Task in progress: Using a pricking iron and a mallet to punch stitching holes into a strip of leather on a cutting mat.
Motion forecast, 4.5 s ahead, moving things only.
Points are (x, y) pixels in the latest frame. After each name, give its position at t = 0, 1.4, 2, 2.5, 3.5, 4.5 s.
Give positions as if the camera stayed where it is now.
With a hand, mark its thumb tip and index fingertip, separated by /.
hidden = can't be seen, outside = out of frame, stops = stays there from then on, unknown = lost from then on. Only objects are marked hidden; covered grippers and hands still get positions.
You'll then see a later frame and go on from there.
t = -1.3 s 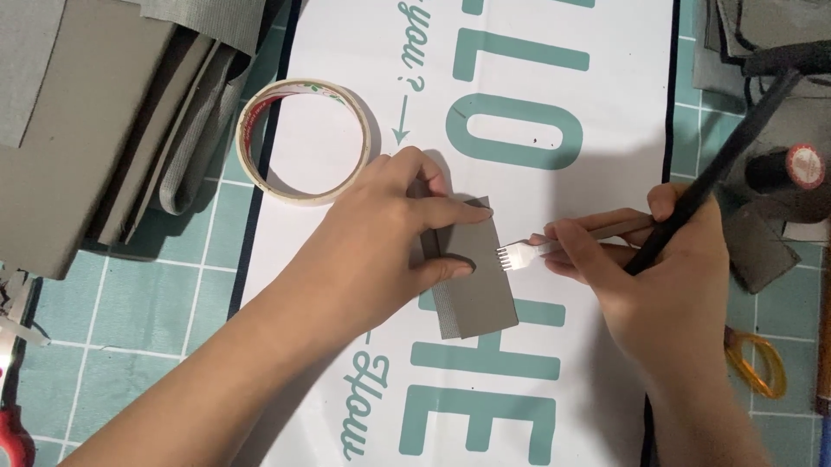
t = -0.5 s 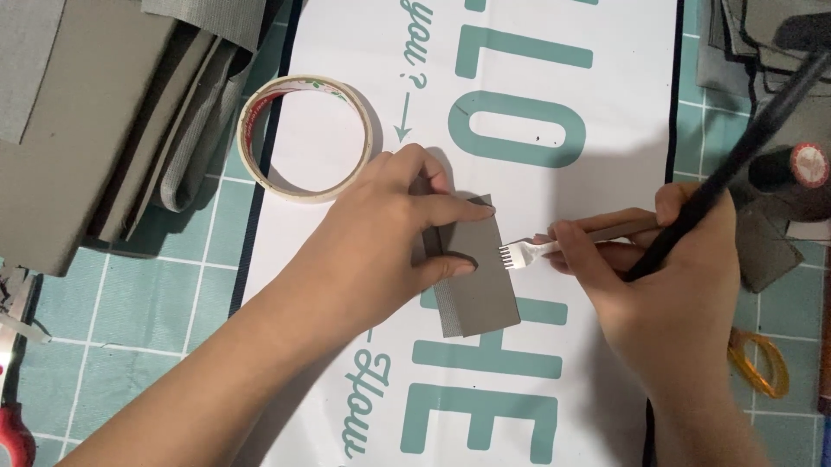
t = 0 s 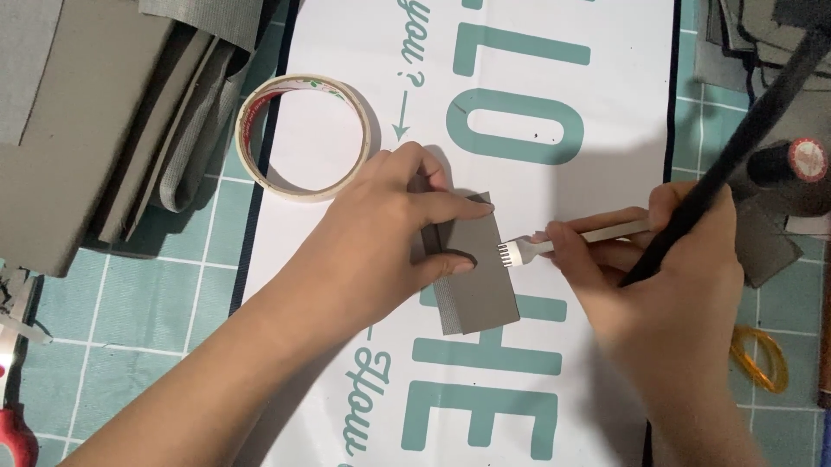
metal pricking iron: (576, 239) (546, 247) (528, 232) (533, 245) (524, 250) (519, 238)
black mallet: (740, 145) (591, 123) (551, 117) outside (717, 298) outside
small grey leather strip: (476, 272) (479, 268) (482, 293) (486, 301) (483, 305) (482, 294)
left hand: (463, 270)/(486, 211) (468, 265)/(486, 209) (526, 263)/(532, 233) (530, 265)/(517, 266) (532, 270)/(520, 264) (531, 260)/(520, 254)
right hand: (557, 238)/(647, 229) (524, 239)/(570, 230) (518, 239)/(558, 226) outside/(768, 383) (765, 389)/(774, 304) (782, 368)/(809, 293)

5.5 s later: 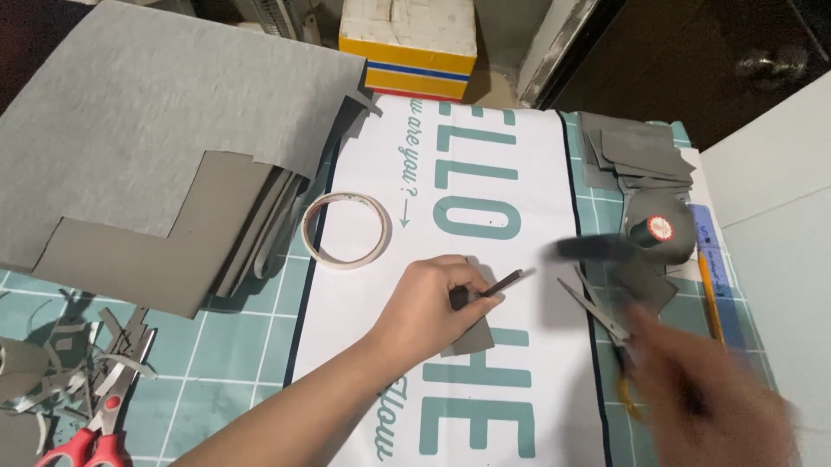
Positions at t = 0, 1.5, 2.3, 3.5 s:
black mallet: (623, 292) (633, 290) (564, 319) (644, 287)
right hand: (649, 348)/(642, 319) (685, 334)/(678, 341) (621, 360)/(610, 347) (668, 394)/(659, 365)

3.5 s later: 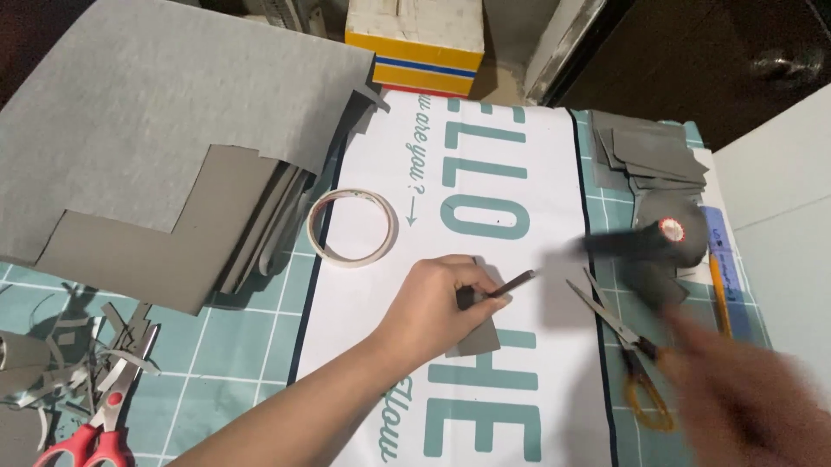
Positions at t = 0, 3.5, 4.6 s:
metal pricking iron: (500, 289) (495, 290) (531, 284)
black mallet: (656, 285) hidden (609, 235)
small grey leather strip: (478, 330) (473, 329) (471, 310)
left hand: (505, 303)/(501, 299) (501, 306)/(498, 297) (477, 336)/(470, 294)

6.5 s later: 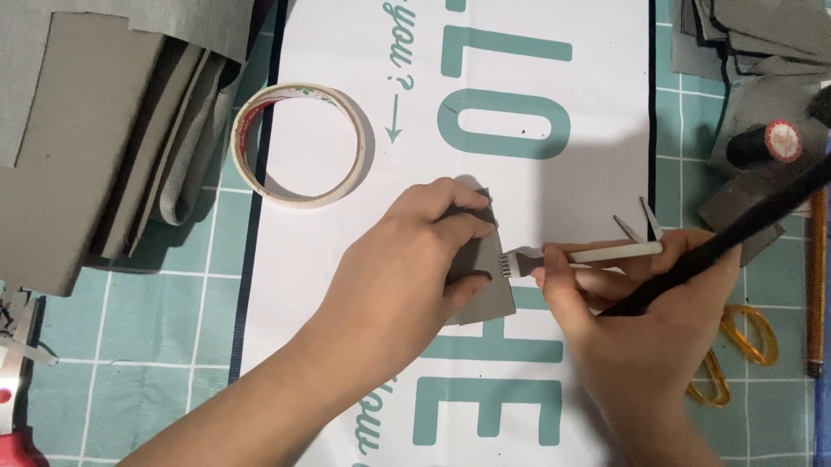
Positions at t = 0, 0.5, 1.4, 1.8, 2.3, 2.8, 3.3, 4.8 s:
metal pricking iron: (580, 256) (558, 256) (554, 252) (546, 255) (539, 251) (543, 257) (539, 250) (527, 255)
black mallet: (740, 231) (726, 204) (693, 185) (617, 184) (638, 198) (640, 298) (654, 302) outside
small grey leather strip: (482, 262) (481, 266) (476, 261) (477, 289) (490, 310) (500, 304) (500, 300) (484, 282)
left hand: (471, 287)/(484, 236) (470, 286)/(485, 234) (479, 283)/(510, 225) (574, 304)/(590, 251) (542, 271)/(538, 250) (544, 285)/(519, 284) (537, 280)/(519, 281) (536, 273)/(506, 283)
right hand: (551, 264)/(648, 260) (532, 262)/(620, 266) (524, 256)/(605, 254) (521, 262)/(577, 247) (516, 294)/(589, 262) (627, 348)/(620, 326) (668, 369)/(669, 311) (806, 406)/(807, 324)

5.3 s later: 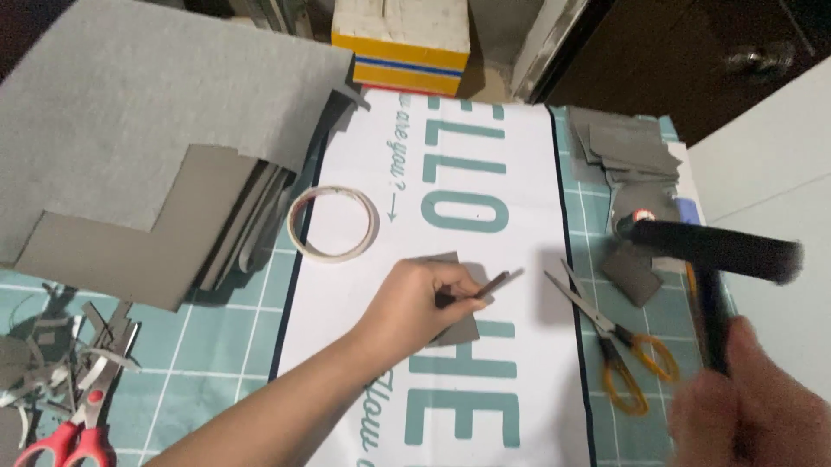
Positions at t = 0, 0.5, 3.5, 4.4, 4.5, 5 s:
black mallet: (710, 298) hidden (560, 315) (590, 312) (594, 311) (551, 313)

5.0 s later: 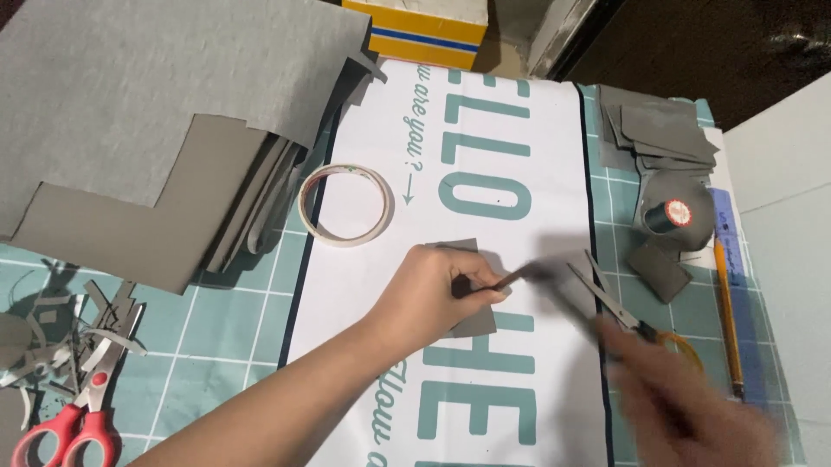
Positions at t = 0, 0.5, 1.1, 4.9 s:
black mallet: (571, 305) (711, 307) (592, 309) (615, 297)
right hand: (700, 356)/(652, 355) (647, 380)/(629, 330) (629, 361)/(620, 337) (623, 360)/(610, 332)

